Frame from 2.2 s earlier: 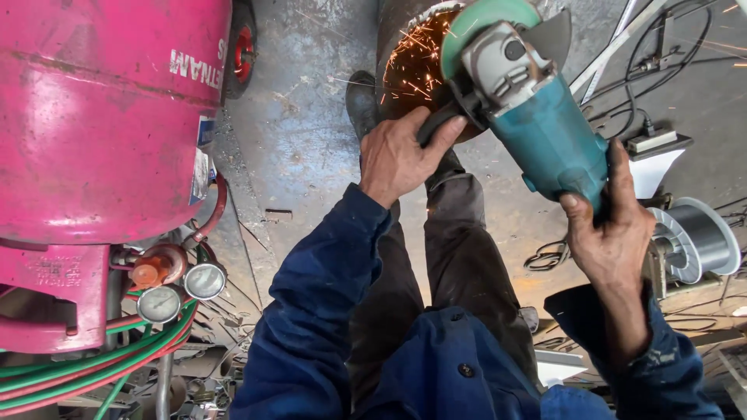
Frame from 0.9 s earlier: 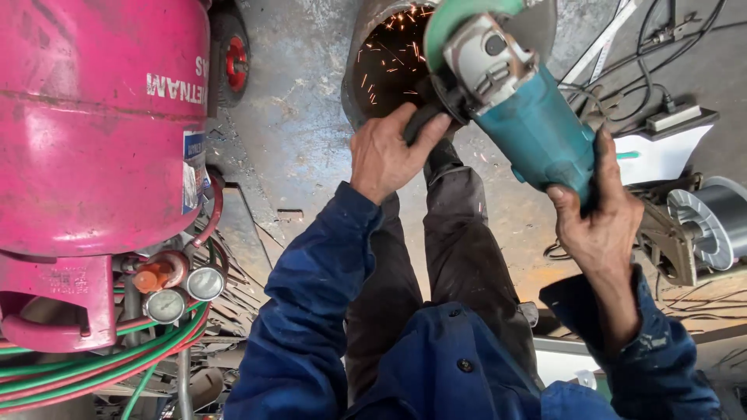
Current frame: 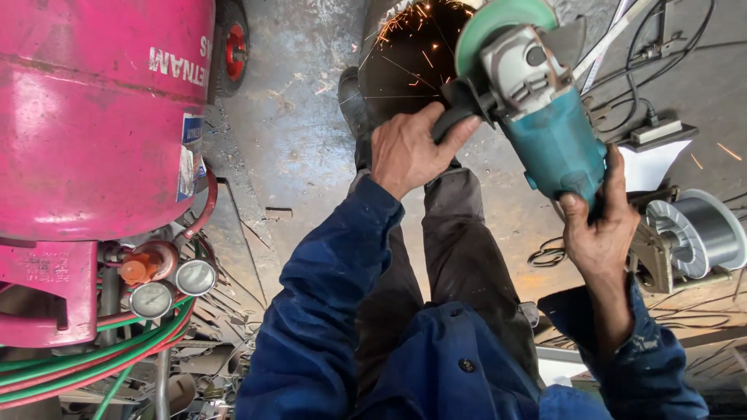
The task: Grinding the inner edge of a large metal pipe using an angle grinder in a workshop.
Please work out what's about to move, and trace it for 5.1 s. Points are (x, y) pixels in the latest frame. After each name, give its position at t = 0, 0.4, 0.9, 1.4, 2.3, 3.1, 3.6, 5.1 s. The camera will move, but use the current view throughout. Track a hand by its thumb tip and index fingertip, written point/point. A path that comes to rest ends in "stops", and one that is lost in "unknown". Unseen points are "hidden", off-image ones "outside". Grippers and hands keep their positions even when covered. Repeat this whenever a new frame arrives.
teal angle grinder: (537, 107) (531, 116) (535, 117) (520, 107) (510, 98) (490, 99) (499, 110) (512, 107)
left hand: (470, 120)/(440, 126) (469, 127)/(438, 127) (474, 131)/(443, 129) (464, 126)/(432, 117) (453, 110)/(416, 109) (425, 117)/(398, 125) (431, 121)/(410, 116) (446, 123)/(420, 122)
right hand: (560, 189)/(612, 148) (551, 197)/(600, 158) (551, 200)/(599, 164) (543, 192)/(590, 153) (532, 188)/(579, 147) (521, 186)/(573, 141) (523, 192)/(578, 150) (534, 197)/(582, 157)

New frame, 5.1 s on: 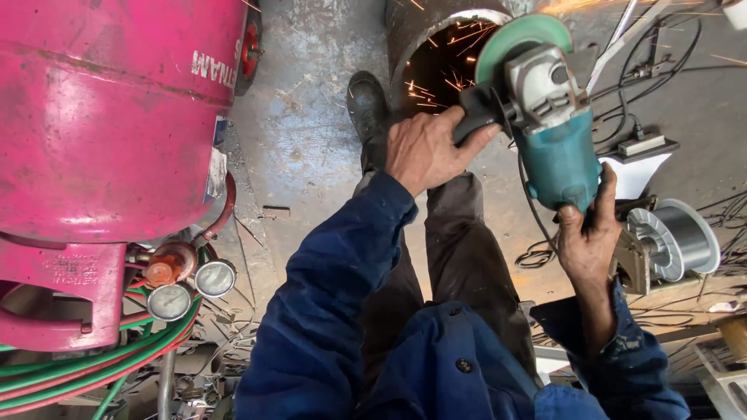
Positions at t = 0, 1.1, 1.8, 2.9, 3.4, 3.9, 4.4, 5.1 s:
teal angle grinder: (549, 117) (555, 125) (555, 136) (551, 147) (561, 143) (546, 119) (527, 105) (447, 122)
left hand: (489, 131)/(457, 127) (500, 137)/(464, 134) (503, 145)/(462, 144) (506, 154)/(467, 148) (514, 152)/(475, 148) (496, 141)/(460, 131) (473, 123)/(438, 127) (394, 144)/(369, 147)
right hand: (563, 202)/(606, 165) (565, 205)/(606, 168) (562, 216)/(600, 179) (553, 225)/(590, 189) (564, 215)/(601, 183) (561, 204)/(599, 166) (546, 191)/(588, 152) (484, 198)/(521, 152)

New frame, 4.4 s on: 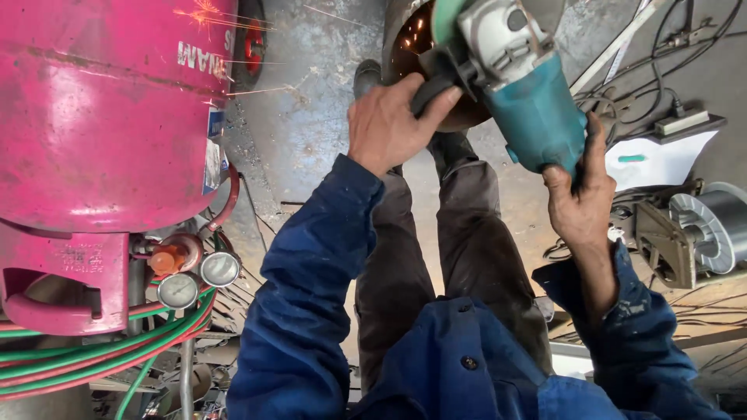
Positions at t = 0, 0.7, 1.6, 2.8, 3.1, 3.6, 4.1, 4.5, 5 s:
teal angle grinder: (519, 77) (432, 100) (426, 87) (441, 86) (472, 79) (447, 77) (431, 75) (424, 86) (410, 96)
left hand: (457, 98)/(425, 107) (378, 126)/(354, 132) (378, 103)/(347, 99) (396, 98)/(361, 88) (416, 87)/(374, 74) (403, 85)/(364, 75) (387, 83)/(350, 67) (381, 98)/(346, 81) (368, 109)/(334, 93)
right hand: (546, 170)/(594, 126) (476, 180)/(516, 129) (461, 177)/(500, 134) (467, 179)/(509, 138) (477, 179)/(515, 141) (468, 176)/(505, 135) (456, 176)/(493, 137) (451, 180)/(488, 139) (445, 185)/(482, 143)

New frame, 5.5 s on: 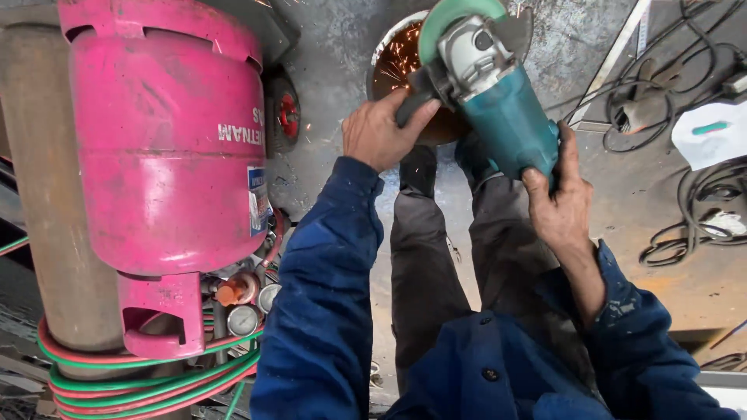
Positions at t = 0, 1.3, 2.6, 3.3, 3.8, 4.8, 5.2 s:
teal angle grinder: (491, 89) (491, 84) (494, 84) (493, 82) (498, 95) (499, 85) (513, 86)
left hand: (435, 108)/(409, 111) (437, 112)/(419, 118) (431, 111)/(414, 118) (432, 111)/(414, 120) (434, 115)/(415, 121) (442, 113)/(422, 122) (455, 113)/(432, 119)
right hand: (525, 168)/(566, 125) (540, 166)/(592, 113) (534, 164)/(581, 109) (533, 163)/(579, 111) (533, 168)/(577, 118) (546, 167)/(591, 122) (555, 169)/(600, 123)

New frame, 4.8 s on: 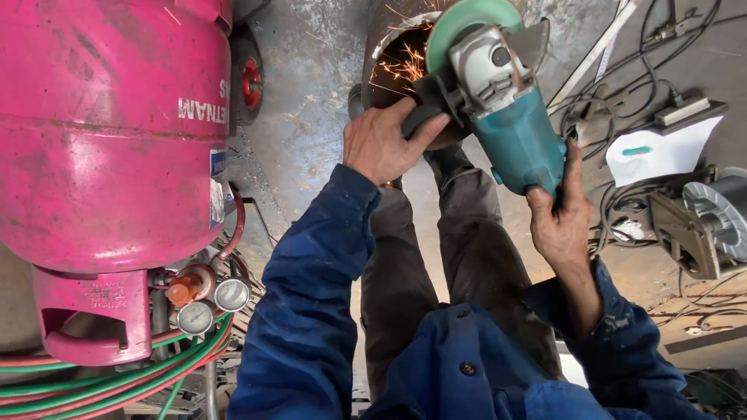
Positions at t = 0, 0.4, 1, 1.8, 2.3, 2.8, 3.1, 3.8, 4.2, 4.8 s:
teal angle grinder: (505, 103) (518, 105) (539, 130) (527, 130) (508, 103) (507, 106) (500, 105) (518, 144) (527, 142) (525, 120)
left hand: (450, 125)/(421, 127) (463, 127)/(432, 124) (482, 137)/(451, 131) (471, 139)/(440, 139) (454, 131)/(425, 126) (449, 134)/(418, 133) (447, 132)/(417, 132) (466, 149)/(434, 145) (475, 148)/(440, 146) (478, 145)/(444, 142)
right hand: (534, 189)/(578, 150) (542, 192)/(585, 152) (554, 208)/(599, 171) (552, 202)/(597, 159) (541, 188)/(586, 141) (533, 192)/(574, 148) (534, 189)/(575, 146) (538, 209)/(577, 175) (542, 208)/(580, 171) (547, 203)/(581, 161)

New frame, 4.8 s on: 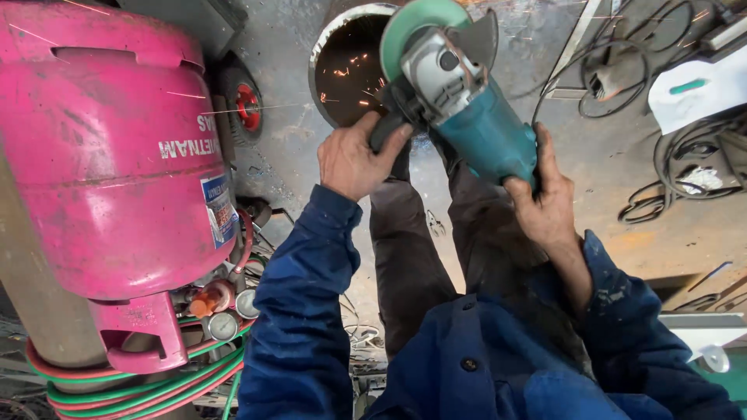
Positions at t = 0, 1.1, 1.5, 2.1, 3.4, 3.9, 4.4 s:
teal angle grinder: (465, 100) (454, 101) (451, 106) (463, 112) (428, 97) (446, 110) (465, 137)
left hand: (414, 137)/(386, 139) (402, 137)/(382, 131) (401, 139)/(381, 136) (407, 139)/(383, 139) (377, 135)/(360, 136) (391, 145)/(372, 144) (414, 164)/(392, 160)
right hand: (509, 182)/(543, 131) (504, 178)/(541, 128) (504, 179)/(538, 128) (506, 182)/(541, 132) (484, 168)/(517, 110) (496, 182)/(528, 135) (506, 204)/(537, 159)

